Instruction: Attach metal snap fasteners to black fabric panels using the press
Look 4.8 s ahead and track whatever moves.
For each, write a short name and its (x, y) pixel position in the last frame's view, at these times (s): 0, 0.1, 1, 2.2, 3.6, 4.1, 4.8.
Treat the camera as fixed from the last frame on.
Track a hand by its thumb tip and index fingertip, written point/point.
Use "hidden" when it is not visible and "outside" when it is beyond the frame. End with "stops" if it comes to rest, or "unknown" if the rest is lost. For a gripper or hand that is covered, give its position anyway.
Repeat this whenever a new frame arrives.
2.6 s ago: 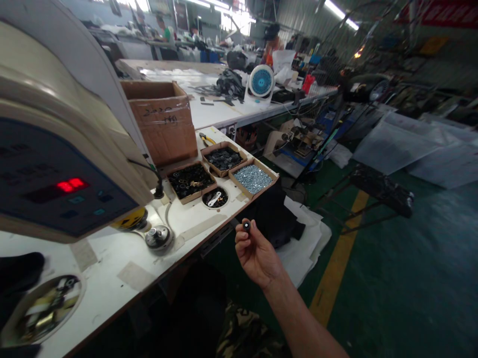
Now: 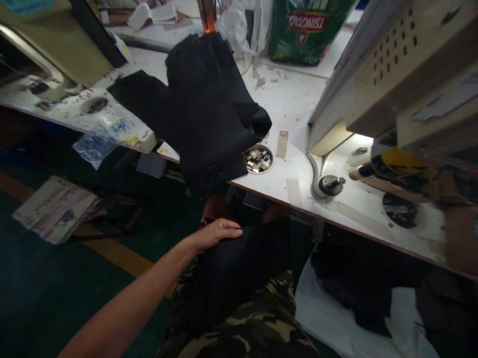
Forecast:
black fabric panel: (235, 271) (233, 270) (249, 332) (280, 308) (318, 208) (317, 206) (315, 203)
left hand: (244, 236)/(243, 241) (246, 247)/(245, 245) (266, 300)/(273, 276) (294, 295)/(287, 272) (354, 180)/(342, 181) (354, 174)/(346, 174) (350, 174)/(348, 173)

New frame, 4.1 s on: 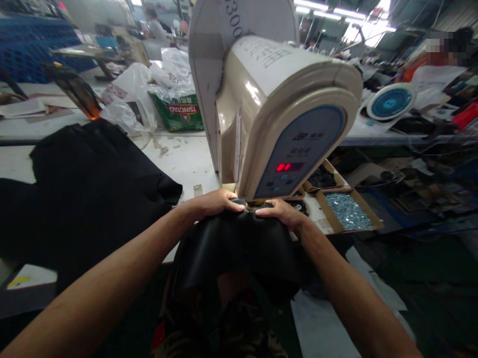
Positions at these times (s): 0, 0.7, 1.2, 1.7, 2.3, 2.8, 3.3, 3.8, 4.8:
right hand: (257, 214)/(251, 211) (256, 214)/(251, 213) (255, 215)/(251, 213) (256, 215)/(252, 215) (256, 214)/(252, 215) (257, 214)/(254, 216) (257, 213)/(254, 216) (257, 213)/(254, 215) (258, 214)/(258, 217)

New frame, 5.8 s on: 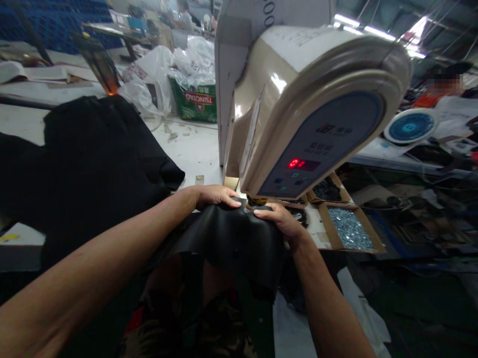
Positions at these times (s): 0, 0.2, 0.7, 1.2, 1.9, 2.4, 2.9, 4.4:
black fabric panel: (228, 241) (228, 241) (229, 240) (230, 240) (231, 240) (231, 242) (234, 246) (195, 357)
left hand: (242, 208)/(246, 206) (242, 208)/(246, 207) (242, 208)/(245, 207) (243, 208)/(245, 207) (242, 208)/(244, 207) (245, 211)/(246, 209) (252, 216)/(253, 207) (226, 288)/(226, 279)
right hand: (256, 214)/(252, 216) (256, 214)/(251, 214) (256, 214)/(252, 216) (256, 213)/(251, 214) (257, 213)/(255, 218) (256, 214)/(256, 217) (257, 215)/(255, 217) (240, 300)/(232, 291)

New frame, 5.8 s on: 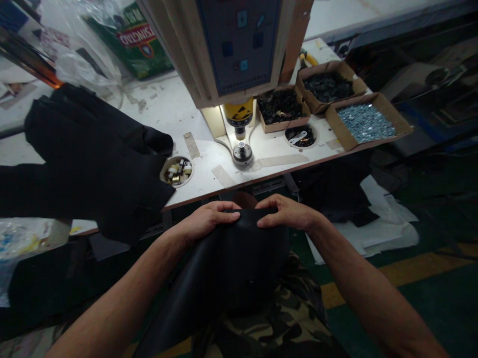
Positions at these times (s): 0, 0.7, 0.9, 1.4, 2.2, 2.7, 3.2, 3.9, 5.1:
black fabric panel: (232, 265) (231, 265) (228, 263) (222, 264) (257, 260) (243, 264) (243, 265) (237, 265) (253, 280)
left hand: (242, 217)/(243, 215) (242, 216)/(243, 214) (243, 214)/(243, 212) (233, 219)/(235, 217) (239, 273)/(249, 275) (236, 284)/(237, 280) (240, 294)/(243, 316) (233, 289)/(239, 283) (228, 297)/(239, 324)
right hand: (258, 225)/(256, 224) (258, 232)/(256, 227) (260, 228)/(257, 224) (258, 229)/(253, 223) (254, 242)/(252, 236) (251, 267)/(251, 254) (247, 285)/(246, 280) (240, 285)/(237, 281) (254, 251)/(253, 246)

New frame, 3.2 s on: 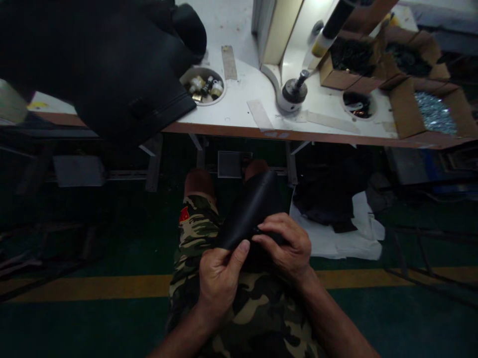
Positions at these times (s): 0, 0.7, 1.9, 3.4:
black fabric panel: (255, 217) (247, 215) (266, 234) (300, 129)
left hand: (245, 244)/(240, 269) (236, 239)/(240, 237) (227, 247)/(227, 277) (308, 78)/(286, 86)
right hand: (255, 237)/(259, 231) (247, 236)/(249, 229) (277, 203)/(271, 201) (325, 100)/(314, 108)

